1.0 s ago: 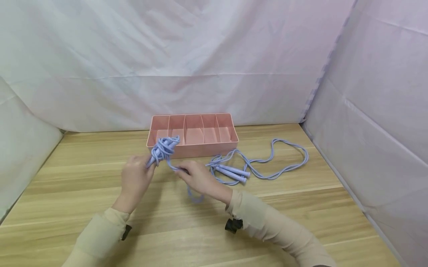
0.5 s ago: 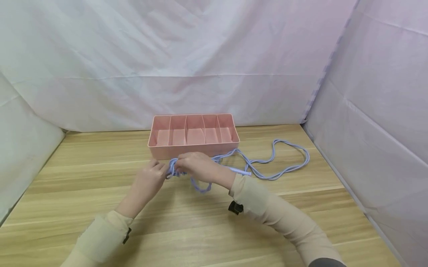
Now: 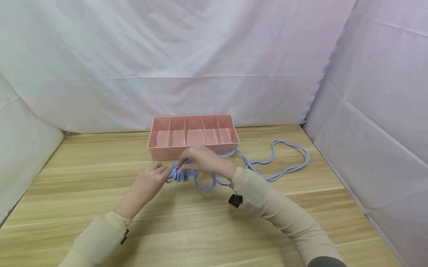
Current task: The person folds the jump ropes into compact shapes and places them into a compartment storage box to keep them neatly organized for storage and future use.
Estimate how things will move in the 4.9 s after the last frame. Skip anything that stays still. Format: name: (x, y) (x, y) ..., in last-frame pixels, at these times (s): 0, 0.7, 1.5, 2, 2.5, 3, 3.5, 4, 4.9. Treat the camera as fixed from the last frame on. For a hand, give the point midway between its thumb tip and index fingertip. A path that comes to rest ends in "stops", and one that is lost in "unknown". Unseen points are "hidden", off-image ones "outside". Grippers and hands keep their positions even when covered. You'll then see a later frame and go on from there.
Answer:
light blue jump rope: (180, 174) (184, 175) (178, 155) (160, 138) (151, 138) (161, 144) (172, 154) (176, 165) (183, 173)
left hand: (166, 174) (170, 177) (167, 163) (152, 147) (144, 146) (153, 153) (161, 163) (166, 167) (172, 174)
right hand: (178, 171) (180, 161) (182, 153) (176, 157) (175, 166) (176, 177) (178, 173) (181, 165) (178, 166)

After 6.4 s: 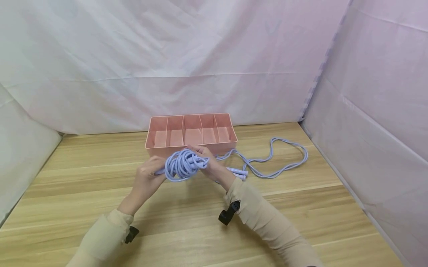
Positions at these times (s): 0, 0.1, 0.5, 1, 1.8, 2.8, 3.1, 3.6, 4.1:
light blue jump rope: (182, 164) (181, 163) (178, 159) (173, 153) (160, 137) (173, 152) (179, 161) (183, 167) (183, 167)
left hand: (171, 168) (170, 168) (165, 163) (160, 160) (150, 147) (164, 161) (170, 167) (172, 172) (172, 172)
right hand: (185, 150) (186, 152) (192, 157) (188, 158) (181, 165) (191, 165) (190, 161) (187, 161) (187, 158)

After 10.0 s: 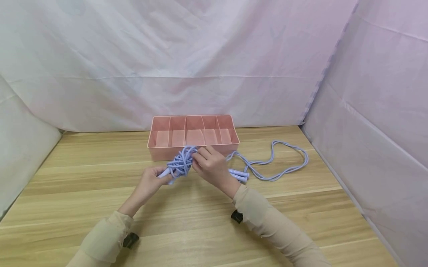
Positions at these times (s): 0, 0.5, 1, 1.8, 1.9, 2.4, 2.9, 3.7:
light blue jump rope: (182, 162) (180, 162) (180, 156) (177, 156) (177, 156) (184, 145) (192, 134) (196, 123)
left hand: (173, 175) (175, 176) (174, 170) (176, 170) (175, 169) (180, 160) (185, 148) (192, 137)
right hand: (194, 157) (192, 158) (190, 156) (184, 161) (184, 161) (187, 154) (195, 144) (201, 130)

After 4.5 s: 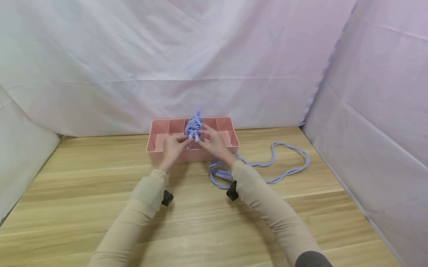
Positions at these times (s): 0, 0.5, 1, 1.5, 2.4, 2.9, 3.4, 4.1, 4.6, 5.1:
light blue jump rope: (194, 126) (193, 128) (195, 137) stops
left hand: (190, 138) (192, 138) (186, 136) (182, 145) (201, 163) (225, 176) (239, 179) (245, 185) stops
right hand: (197, 136) (196, 137) (199, 136) (205, 142) (223, 151) (235, 153) (243, 154) stops

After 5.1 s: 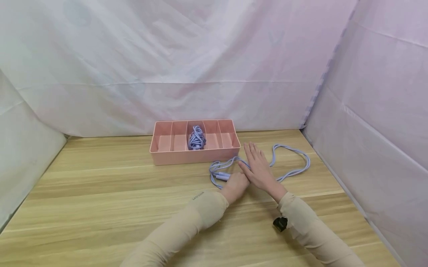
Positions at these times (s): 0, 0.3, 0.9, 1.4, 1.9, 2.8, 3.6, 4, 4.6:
light blue jump rope: (225, 177) (226, 176) (224, 173) (245, 166) (241, 157) (221, 156) (213, 159) (214, 162) (214, 167)
left hand: (246, 184) (247, 182) (245, 178) (245, 168) (240, 157) (210, 144) (196, 148) (196, 156) (200, 168)
right hand: (244, 153) (244, 153) (249, 150) (253, 148) (251, 153) (227, 161) (221, 170) (224, 171) (222, 174)

